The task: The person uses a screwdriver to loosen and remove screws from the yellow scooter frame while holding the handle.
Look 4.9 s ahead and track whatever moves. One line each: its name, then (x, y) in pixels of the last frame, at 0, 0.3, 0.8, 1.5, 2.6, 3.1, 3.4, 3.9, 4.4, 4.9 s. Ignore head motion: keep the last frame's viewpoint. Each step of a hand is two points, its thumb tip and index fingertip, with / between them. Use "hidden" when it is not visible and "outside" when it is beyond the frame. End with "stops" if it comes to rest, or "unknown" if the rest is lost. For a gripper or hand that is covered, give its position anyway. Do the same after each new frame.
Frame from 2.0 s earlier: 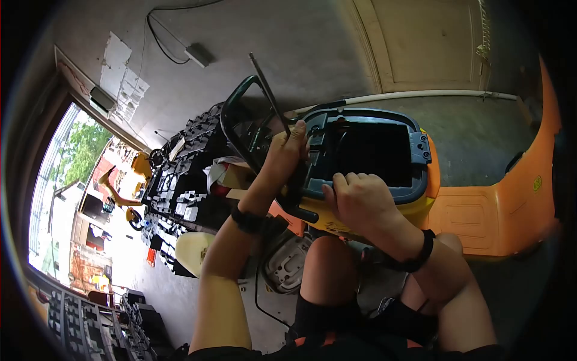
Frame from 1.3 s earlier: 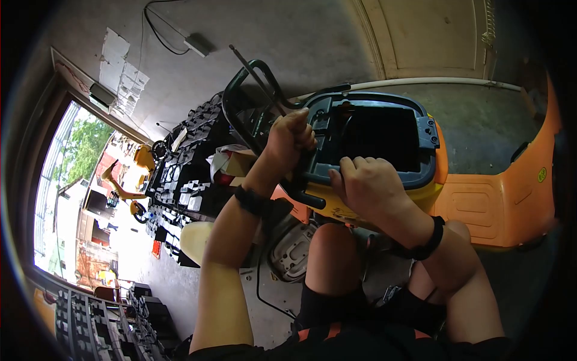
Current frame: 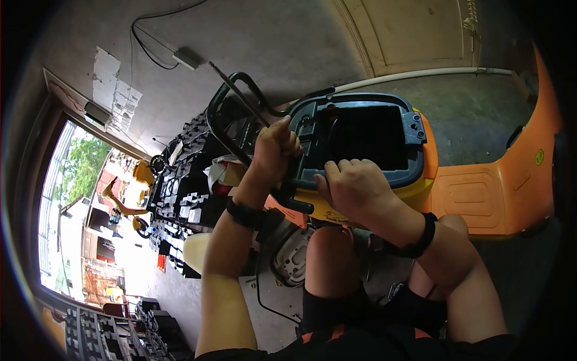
long dark metal screwdriver shaft: (251, 107) (255, 105) (264, 98) (248, 109) (250, 109) (259, 100) (261, 103) (248, 109) (256, 103) (262, 103)
left hand: (283, 116)/(277, 138) (287, 119)/(274, 141) (294, 118)/(287, 141) (275, 112)/(273, 134) (276, 111)/(279, 131) (280, 108)/(285, 123) (283, 114)/(289, 127) (283, 118)/(275, 138) (283, 126)/(271, 141) (291, 119)/(290, 139)

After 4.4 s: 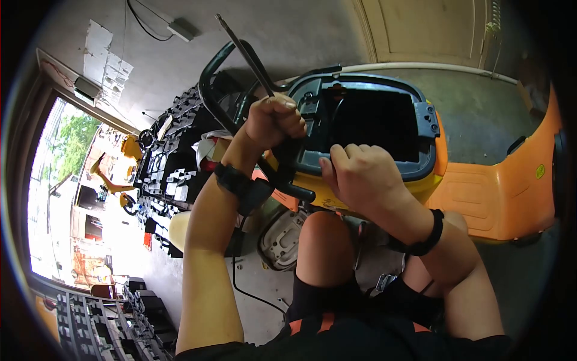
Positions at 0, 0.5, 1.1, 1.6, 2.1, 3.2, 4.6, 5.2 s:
long dark metal screwdriver shaft: (257, 72) (265, 73) (247, 79) (246, 74) (251, 78) (256, 78) (262, 73) (265, 80)
left hand: (287, 101)/(270, 117) (296, 94)/(293, 117) (287, 91)/(284, 115) (284, 91)/(272, 116) (290, 98)/(273, 121) (288, 93)/(287, 117) (294, 89)/(294, 114) (293, 91)/(284, 116)

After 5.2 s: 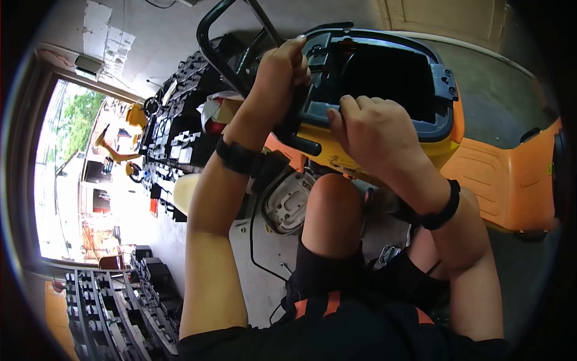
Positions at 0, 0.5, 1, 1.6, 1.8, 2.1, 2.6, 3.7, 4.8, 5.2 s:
long dark metal screwdriver shaft: (268, 26) (265, 25) (259, 22) (253, 29) (243, 33) (254, 22) (256, 20) (467, 40) outside outside
left hand: (299, 38)/(288, 63) (298, 40)/(281, 64) (300, 44)/(281, 69) (289, 41)/(290, 60) (284, 40)/(282, 55) (287, 39)/(286, 53) (296, 45)/(281, 66) (427, 104)/(426, 89) (221, 58)/(227, 54) (214, 58)/(228, 54)
right hand: (335, 112)/(352, 117) (335, 111)/(352, 116) (333, 114)/(353, 118) (333, 114)/(352, 120) (333, 115)/(352, 120) (333, 114)/(352, 118) (334, 112)/(351, 117) (438, 69)/(412, 52) outside (300, 3)/(296, 3)

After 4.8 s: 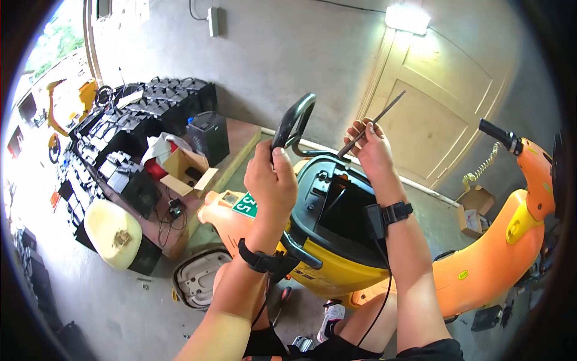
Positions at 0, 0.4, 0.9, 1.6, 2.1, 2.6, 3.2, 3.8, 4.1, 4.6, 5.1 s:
long dark metal screwdriver shaft: (371, 125) (350, 131) (347, 134) (341, 137) (344, 134) (346, 135) (344, 130) (343, 130) (349, 135) stops
right hand: (370, 123)/(365, 120) (344, 138)/(339, 134) (342, 139)/(335, 135) (338, 142)/(332, 141) (333, 142)/(343, 144) (337, 141)/(335, 144) (335, 147)/(332, 140) (331, 149)/(333, 149) (334, 150)/(335, 147) (332, 154)/(326, 148) (337, 146)/(328, 143)

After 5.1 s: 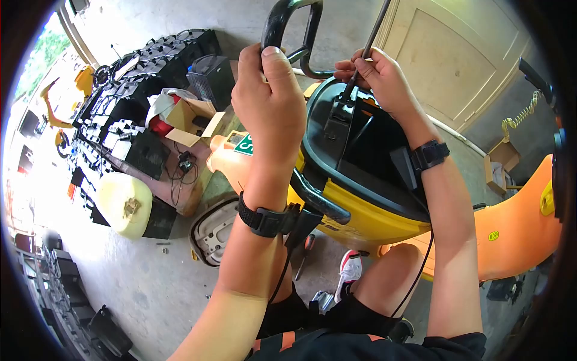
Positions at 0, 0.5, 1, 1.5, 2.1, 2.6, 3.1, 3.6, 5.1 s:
long dark metal screwdriver shaft: (370, 45) (357, 42) (369, 43) (362, 42) (365, 43) (367, 44) (364, 45) (363, 43) (372, 47)
right hand: (357, 59)/(345, 57) (346, 58)/(344, 63) (352, 61)/(349, 54) (353, 61)/(343, 60) (352, 55)/(348, 59) (349, 72)/(344, 68) (344, 85)/(343, 79) (340, 84)/(354, 83) (347, 86)/(342, 82)

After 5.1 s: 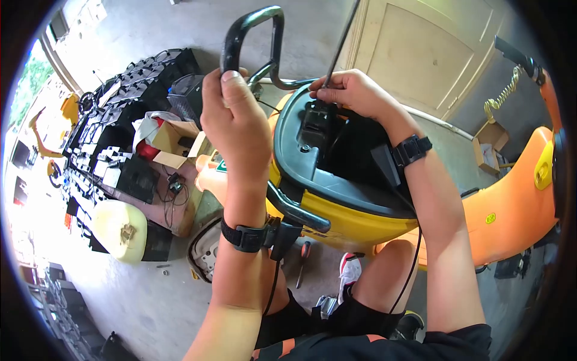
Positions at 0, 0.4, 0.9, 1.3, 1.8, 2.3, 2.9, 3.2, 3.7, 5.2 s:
long dark metal screwdriver shaft: (338, 51) (322, 50) (330, 51) (323, 50) (322, 49) (327, 49) (326, 46) (326, 46) (332, 47) (335, 49)

